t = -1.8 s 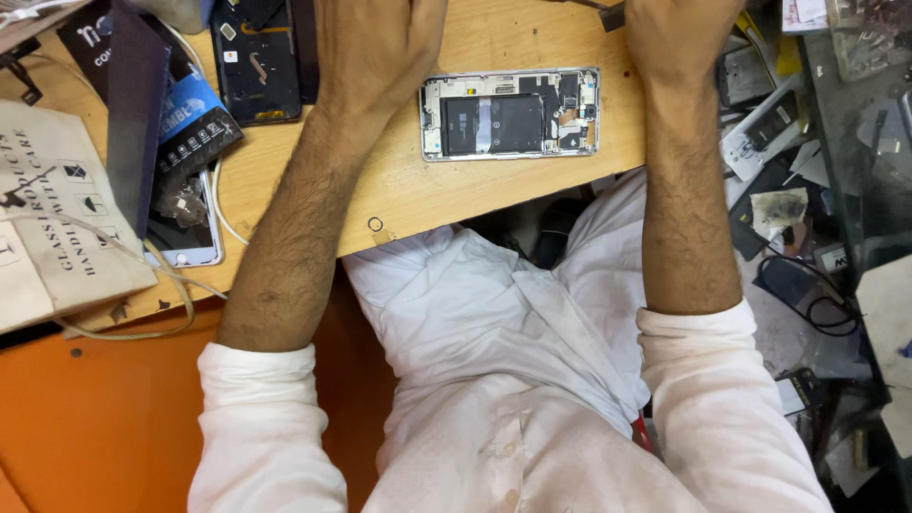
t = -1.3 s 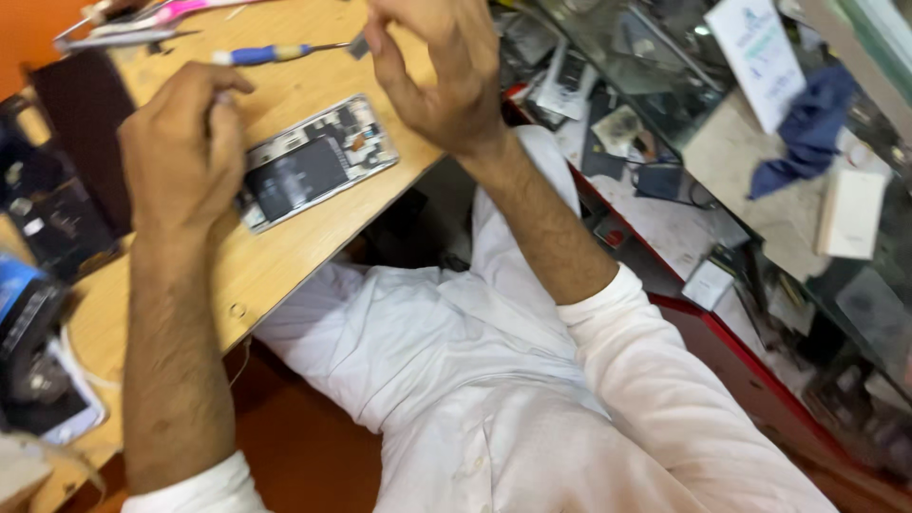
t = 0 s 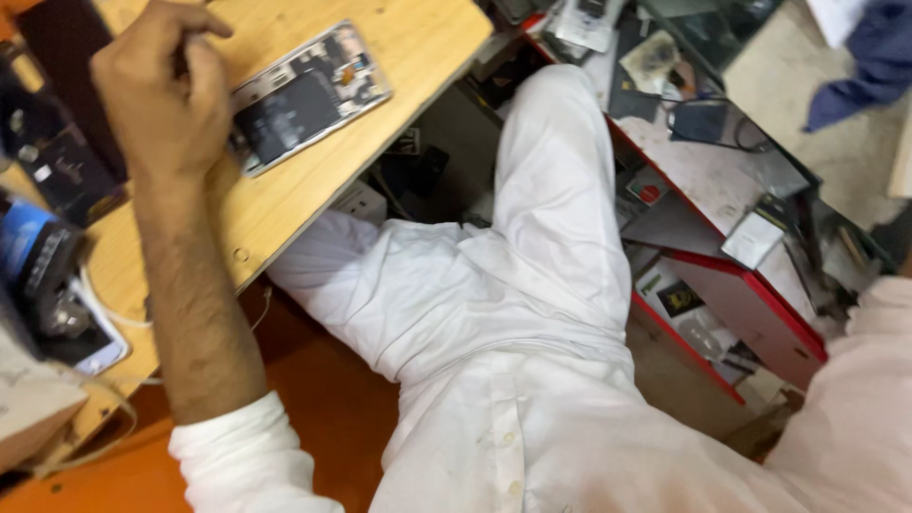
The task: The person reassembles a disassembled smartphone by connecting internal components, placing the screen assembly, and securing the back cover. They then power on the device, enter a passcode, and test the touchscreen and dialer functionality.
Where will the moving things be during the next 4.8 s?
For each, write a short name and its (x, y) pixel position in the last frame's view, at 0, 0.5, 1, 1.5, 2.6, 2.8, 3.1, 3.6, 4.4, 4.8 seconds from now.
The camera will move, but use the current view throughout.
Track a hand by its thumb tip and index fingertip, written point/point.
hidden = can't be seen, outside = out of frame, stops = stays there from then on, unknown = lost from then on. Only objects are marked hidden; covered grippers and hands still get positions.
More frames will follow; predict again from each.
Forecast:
copper-backed phone screen assembly: hidden hidden (620, 69) (266, 12) (264, 35) (258, 30) (254, 38) (249, 52) (244, 67) (244, 68)
left hand: (182, 58)/(209, 43) (214, 54)/(216, 89) (311, 133)/(283, 72) (234, 96)/(224, 60) (254, 117)/(215, 63) (269, 115)/(228, 64) (278, 117)/(244, 85) (292, 124)/(250, 91) (300, 129)/(247, 90) (311, 144)/(243, 87)
right hand: (820, 128)/(838, 112) (823, 135)/(850, 118) (609, 125)/(614, 82) (335, 24)/(301, 12) (291, 25)/outside (287, 23)/outside (280, 28)/outside (269, 41)/(278, 13) (279, 51)/(252, 41) (275, 51)/(250, 38)

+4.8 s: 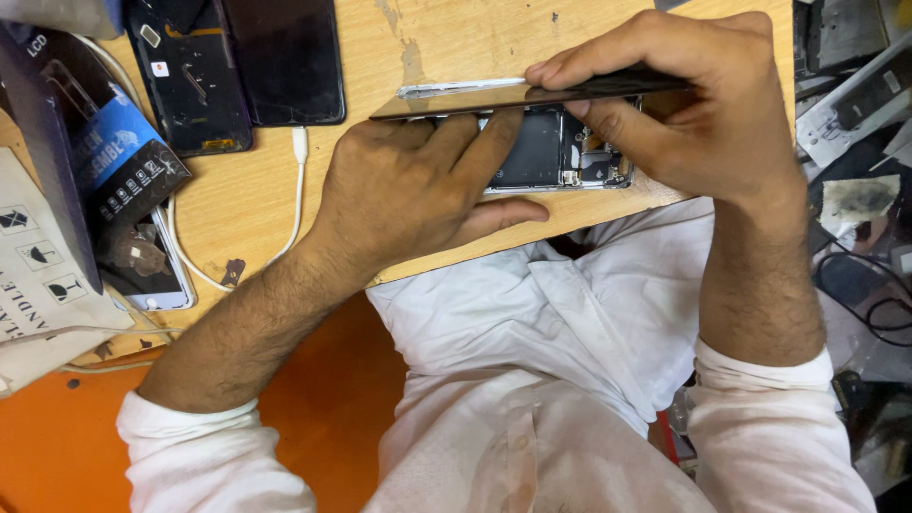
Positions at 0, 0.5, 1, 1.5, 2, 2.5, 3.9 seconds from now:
copper-backed phone screen assembly: (527, 95) (523, 82) (526, 84) (524, 96) (516, 95) (515, 97) (481, 52)
left hand: (537, 212)/(504, 107) (539, 202)/(507, 96) (541, 202)/(499, 96) (543, 199)/(508, 90) (539, 202)/(499, 92) (537, 210)/(494, 104) (537, 194)/(491, 76)
right hand: (578, 94)/(568, 74) (580, 83)/(569, 64) (581, 85)/(568, 66) (581, 89)/(566, 71) (579, 91)/(563, 77) (577, 95)/(561, 77) (558, 68)/(583, 64)

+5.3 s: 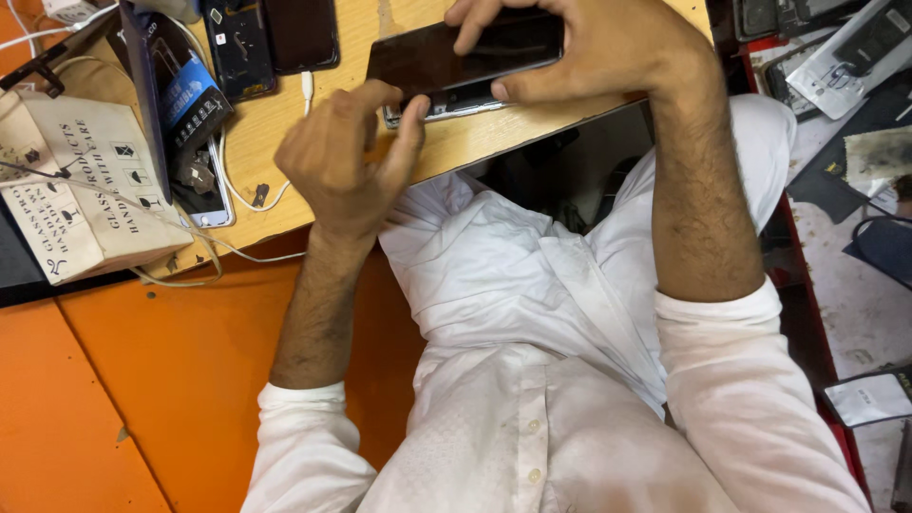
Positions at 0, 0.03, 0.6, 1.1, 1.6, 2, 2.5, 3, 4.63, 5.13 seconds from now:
silver smartphone body: (467, 100) (467, 100) (467, 74) (488, 61) (500, 66) (501, 63) (499, 64) (499, 66) (485, 47) (485, 47)
copper-backed phone screen assembly: (466, 57) (466, 62) (467, 64) (487, 58) (498, 64) (500, 62) (499, 63) (499, 63) (485, 47) (485, 47)
left hand: (439, 111)/(395, 72) (431, 108)/(382, 68) (446, 126)/outside (394, 8)/outside (407, 24)/(396, 15) (420, 25)/(399, 16) (419, 20)/(399, 26) (418, 24)/(395, 33) outside outside
right hand: (502, 98)/(468, 45) (502, 98)/(468, 45) (511, 112)/(461, 19) (510, 106)/outside (514, 106)/outside (515, 108)/outside (514, 109)/outside (514, 109)/outside outside outside

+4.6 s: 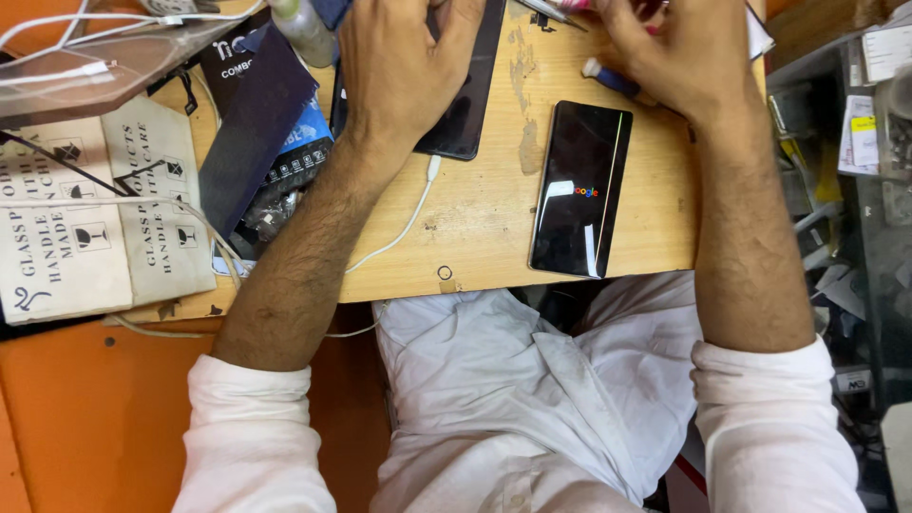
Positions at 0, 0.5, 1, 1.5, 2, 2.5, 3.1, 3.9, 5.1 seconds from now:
black smartphone with cracked screen: (466, 78) (466, 78) (499, 21) outside (532, 24) outside outside outside outside
white charging cable: (396, 239) (396, 239) (396, 239) (396, 239) (448, 298) (604, 265) (452, 195) (524, 176) (556, 165)
left hand: outside/(434, 23) outside/(416, 18) (525, 100)/(482, 52) (501, 68)/(473, 72) (562, 115)/(550, 70) outside outside outside outside
right hand: outside/(620, 4) (644, 10)/(646, 17) outside/(649, 12) (568, 61)/(555, 48) (546, 35)/(543, 58) outside (563, 64)/outside (622, 0)/outside (605, 27)/(611, 15)

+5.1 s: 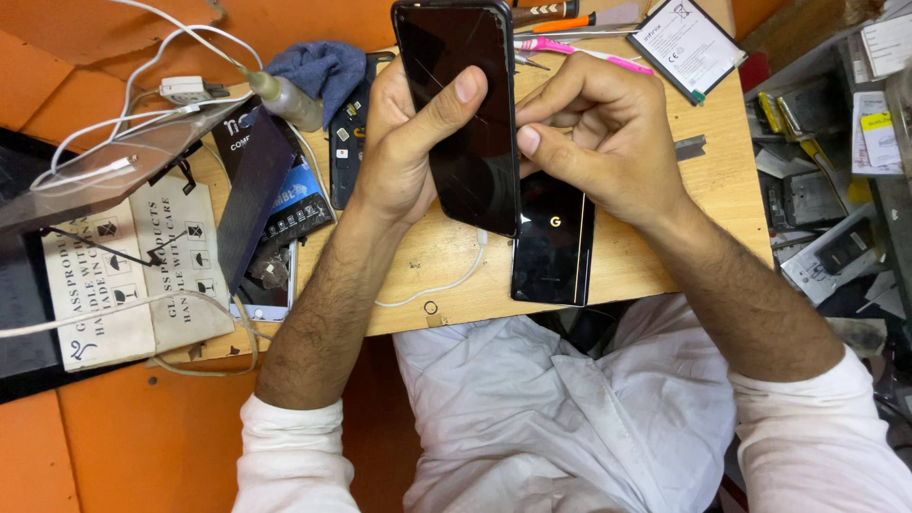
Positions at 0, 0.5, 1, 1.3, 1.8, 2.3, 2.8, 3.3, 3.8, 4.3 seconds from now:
black smartphone with cracked screen: hidden hidden (387, 154) (334, 173) (306, 182) (311, 184) (296, 190) (330, 173) (351, 169) (367, 171)
left hand: (470, 77)/(486, 68) (471, 81)/(484, 66) (468, 81)/(481, 60) (471, 81)/(482, 76) (466, 82)/(479, 75) (463, 82)/(476, 61) (455, 75)/(474, 63) (477, 71)/(467, 59) (449, 53)/(445, 32) (450, 52)/(444, 31)
right hand: (526, 130)/(530, 119) (524, 134)/(532, 119) (525, 125)/(535, 118) (526, 125)/(538, 124) (526, 125)/(538, 125) (522, 125)/(533, 127) (522, 130)/(512, 113) (486, 171)/(472, 98) (493, 166)/(479, 89) (493, 164)/(479, 86)

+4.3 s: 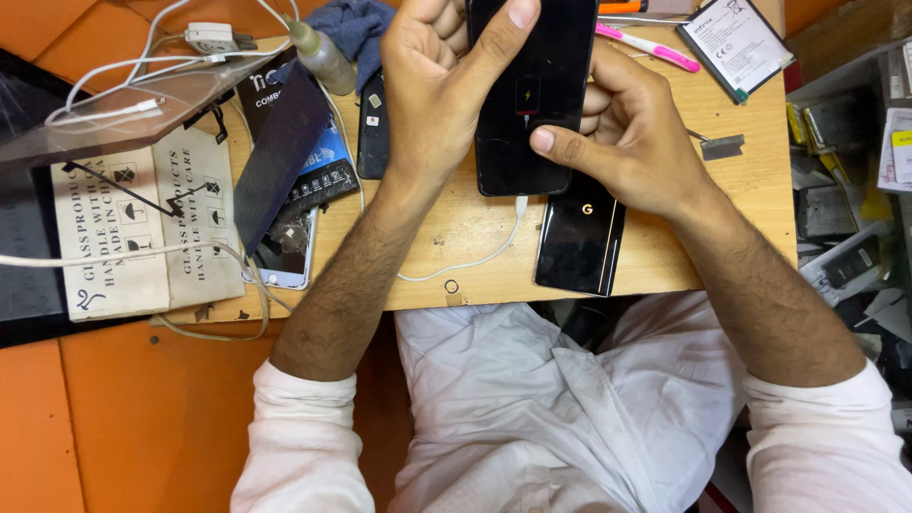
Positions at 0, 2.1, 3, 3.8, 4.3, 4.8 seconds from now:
black smartphone with cracked screen: (530, 78) (490, 122) (488, 98) stops
white charging cable: (475, 262) (454, 277) stops
left hand: (517, 10)/outside (484, 51)/(454, 50) (533, 152)/(528, 130) (543, 207)/(538, 160) (547, 210)/(529, 167) (548, 209)/(526, 169)
right hand: (540, 138)/(535, 54) (675, 115)/(662, 109) (670, 207)/(679, 183) (655, 221)/(662, 187) (621, 261)/(606, 241) (623, 243)/(614, 221)

